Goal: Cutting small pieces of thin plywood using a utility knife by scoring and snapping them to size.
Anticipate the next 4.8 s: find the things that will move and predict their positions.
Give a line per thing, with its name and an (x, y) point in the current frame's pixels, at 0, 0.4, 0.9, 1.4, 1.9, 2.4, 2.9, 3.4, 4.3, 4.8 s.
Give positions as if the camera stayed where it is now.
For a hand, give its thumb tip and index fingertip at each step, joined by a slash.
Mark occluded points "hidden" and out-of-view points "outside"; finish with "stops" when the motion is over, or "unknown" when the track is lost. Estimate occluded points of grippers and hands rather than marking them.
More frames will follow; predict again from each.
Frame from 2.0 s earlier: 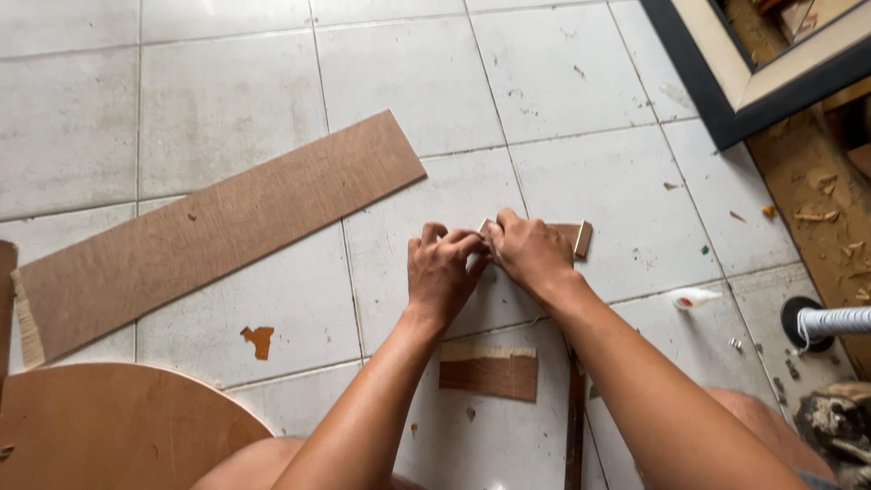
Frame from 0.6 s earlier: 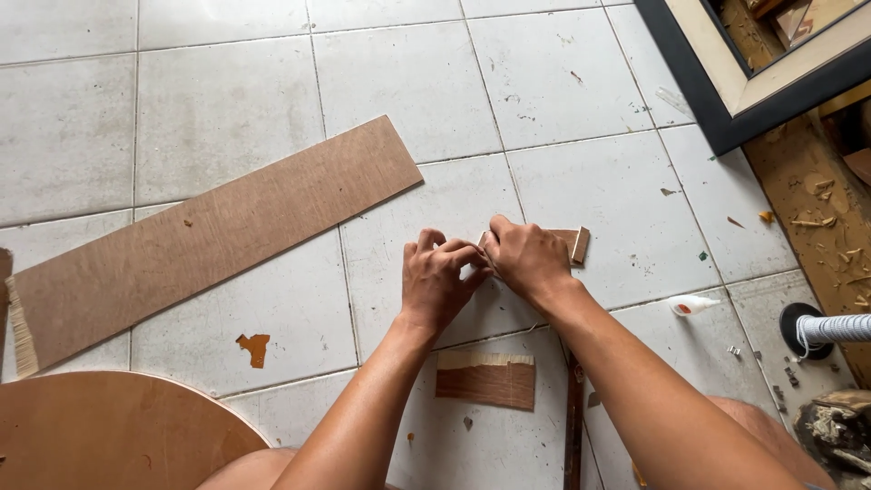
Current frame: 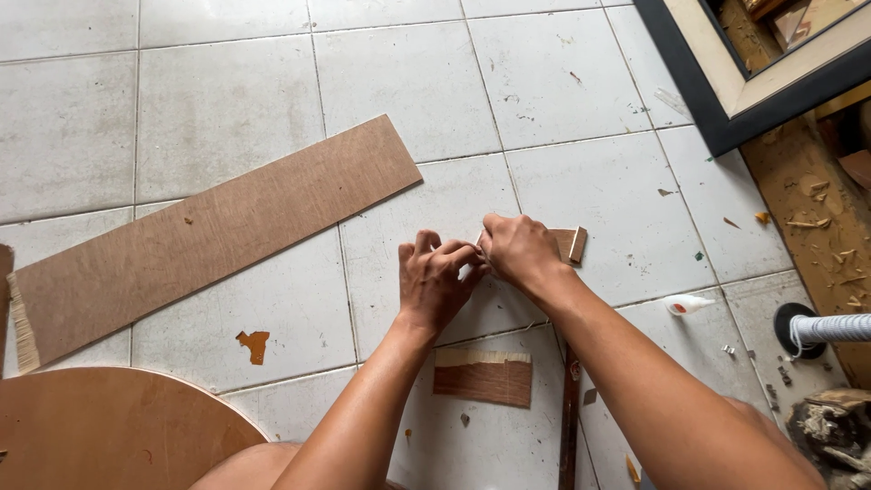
utility knife blade: hidden hidden (518, 309) (516, 267) (507, 243) (481, 234) hidden hidden (503, 303) (503, 303)
small plywood piece: (482, 244) (484, 244) (492, 251) (490, 239) (492, 253) (480, 247) (481, 244) (495, 254) (509, 253) (510, 252)
left hand: (483, 266)/(476, 264) (480, 264)/(475, 265) (483, 262)/(476, 264) (478, 236)/(478, 243) (474, 265)/(478, 262) (482, 267)/(475, 263) (480, 266)/(474, 267) (481, 264)/(474, 264) (500, 256)/(505, 256) (500, 255)/(501, 251)
right hand: (485, 230)/(489, 244) (490, 250)/(497, 264) (516, 311)/(529, 321) (513, 273)/(519, 285) (505, 249)/(514, 261) (487, 234)/(494, 242) (485, 231)/(490, 241) (500, 285)/(509, 294) (519, 258)/(525, 251) (513, 257)/(524, 254)

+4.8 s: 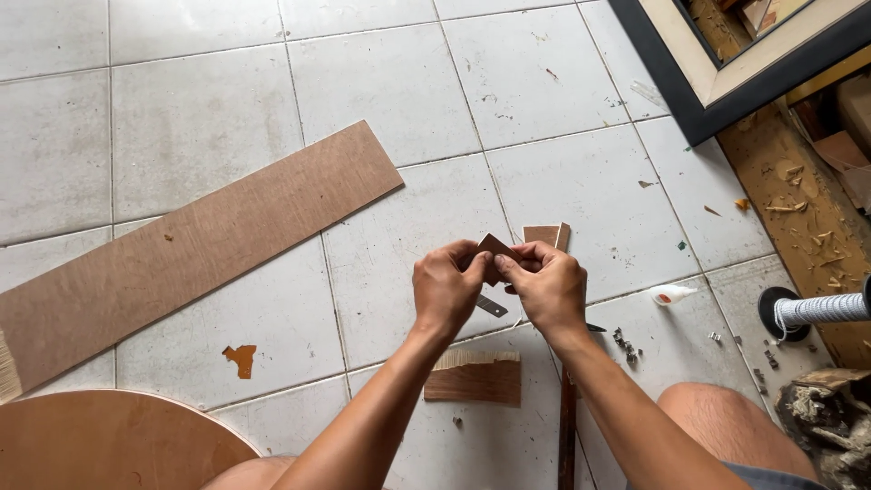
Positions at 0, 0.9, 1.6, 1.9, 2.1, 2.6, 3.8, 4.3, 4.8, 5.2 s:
utility knife blade: (491, 306) (491, 306) (491, 306) (491, 306) (478, 302) (489, 262) (477, 262) (476, 263) (478, 266) (485, 253)
small plywood piece: (494, 253) (488, 256) (477, 248) (459, 247) (457, 248) (460, 255) (470, 259) (468, 259) (467, 259) (464, 249)
small plywood piece: hidden hidden (512, 246) (530, 263) (533, 249) stops
left hand: (484, 257)/(486, 253) (481, 255)/(483, 258) (476, 237)/(475, 234) (461, 253)/(458, 236) (457, 257)/(454, 245) (465, 263)/(458, 257) (468, 262)/(469, 263) (469, 264)/(467, 263) (466, 265)/(464, 263) (474, 252)/(463, 253)
right hand: (497, 259)/(508, 255) (494, 262)/(502, 260) (522, 243)/(520, 240) (532, 260)/(530, 245) (495, 316)/(488, 297) (500, 277)/(496, 262) (490, 277)/(478, 266) (490, 276)/(480, 268) (492, 277)/(482, 270) (499, 268)/(490, 249)

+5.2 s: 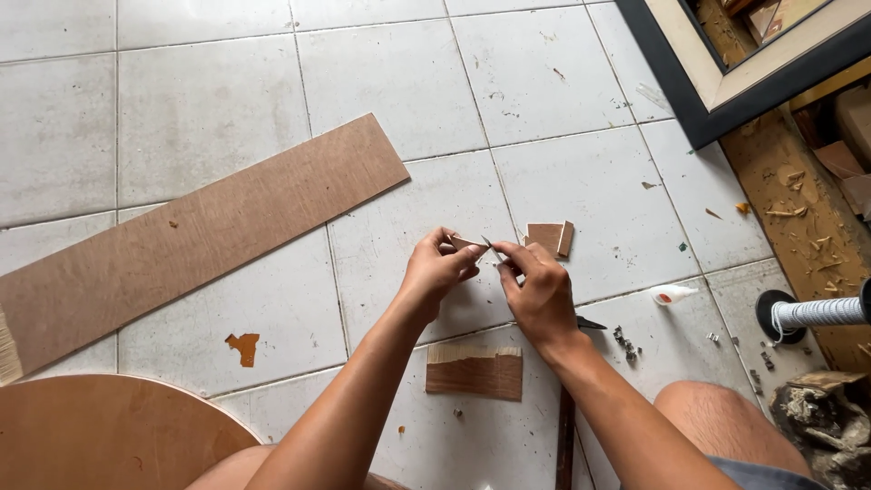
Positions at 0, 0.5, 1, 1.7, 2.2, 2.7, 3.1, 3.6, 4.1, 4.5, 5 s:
small plywood piece: (468, 245) (485, 264) (473, 254) stops
left hand: (478, 248)/(467, 249) (482, 265)/(488, 275) (466, 260)/(467, 272) (464, 261)/(465, 271) (464, 260)/(464, 271) (463, 259)/(460, 271) (463, 260)/(467, 273) (463, 259)/(462, 270) stops
right hand: (503, 265)/(494, 246) (502, 264)/(488, 249) (514, 277)/(497, 270) (510, 275)/(494, 274) (509, 276)/(494, 275) (498, 271)/(488, 275) (498, 272)/(489, 277) (493, 277)/(489, 261) (501, 268)/(491, 273) (496, 279)/(489, 260) (497, 263)/(490, 273)

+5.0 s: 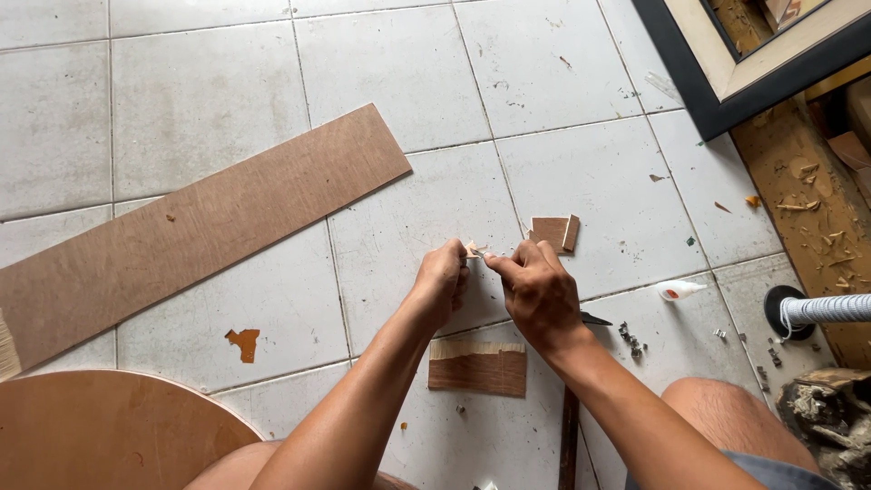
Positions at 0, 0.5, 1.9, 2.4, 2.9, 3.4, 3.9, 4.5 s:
utility knife blade: (480, 255) (488, 256) (485, 251) (481, 255) (474, 248) (484, 246) (493, 241) (490, 260)
left hand: (464, 253)/(461, 263) (462, 251)/(454, 260) (464, 255)/(456, 263) (466, 256)/(459, 265) (466, 255)/(458, 265) (469, 253)/(460, 262) (497, 259)/(489, 256) (453, 255)/(467, 268)
right hand: (500, 258)/(493, 268) (496, 270)/(490, 254) (503, 259)/(491, 258) (495, 261)/(488, 264) (492, 261)/(482, 261) (498, 256)/(488, 252) (510, 254)/(503, 242) (510, 272)/(497, 264)

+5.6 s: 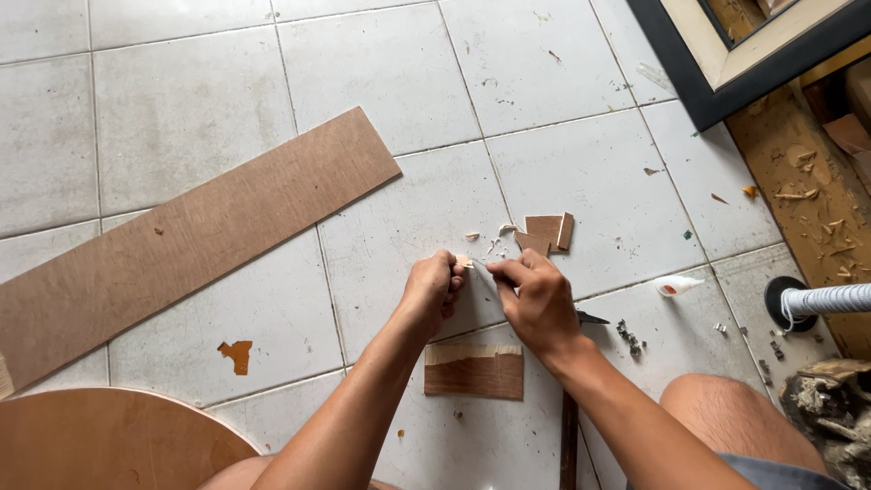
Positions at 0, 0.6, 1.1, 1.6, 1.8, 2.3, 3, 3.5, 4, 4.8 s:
utility knife blade: (482, 269) (478, 269) (472, 264) (476, 269) (470, 265) (469, 266) (467, 263) (471, 265) (517, 256) (503, 323)
small plywood piece: (463, 261) (461, 259) (462, 261) (461, 260) (463, 263) (462, 265) (463, 267) (462, 267) (420, 259) (369, 286)
small plywood piece: (532, 242) (532, 242) (532, 242) (532, 242) (532, 242) (532, 242) (532, 242) (532, 242) (526, 256) (506, 423)
left hand: (451, 262)/(461, 272) (451, 261)/(459, 272) (450, 259)/(458, 271) (450, 259)/(457, 271) (451, 261)/(458, 272) (451, 262)/(459, 273) (451, 263)/(459, 275) (451, 263)/(460, 275) (422, 251)/(434, 272) (523, 420)/(488, 372)
right hand: (496, 274)/(488, 271) (496, 276)/(487, 282) (488, 273)/(478, 274) (492, 277)/(484, 279) (483, 273)/(476, 273) (485, 275)/(477, 275) (482, 276)/(472, 274) (486, 277)/(476, 273) (524, 265)/(525, 259) (507, 347)/(517, 340)

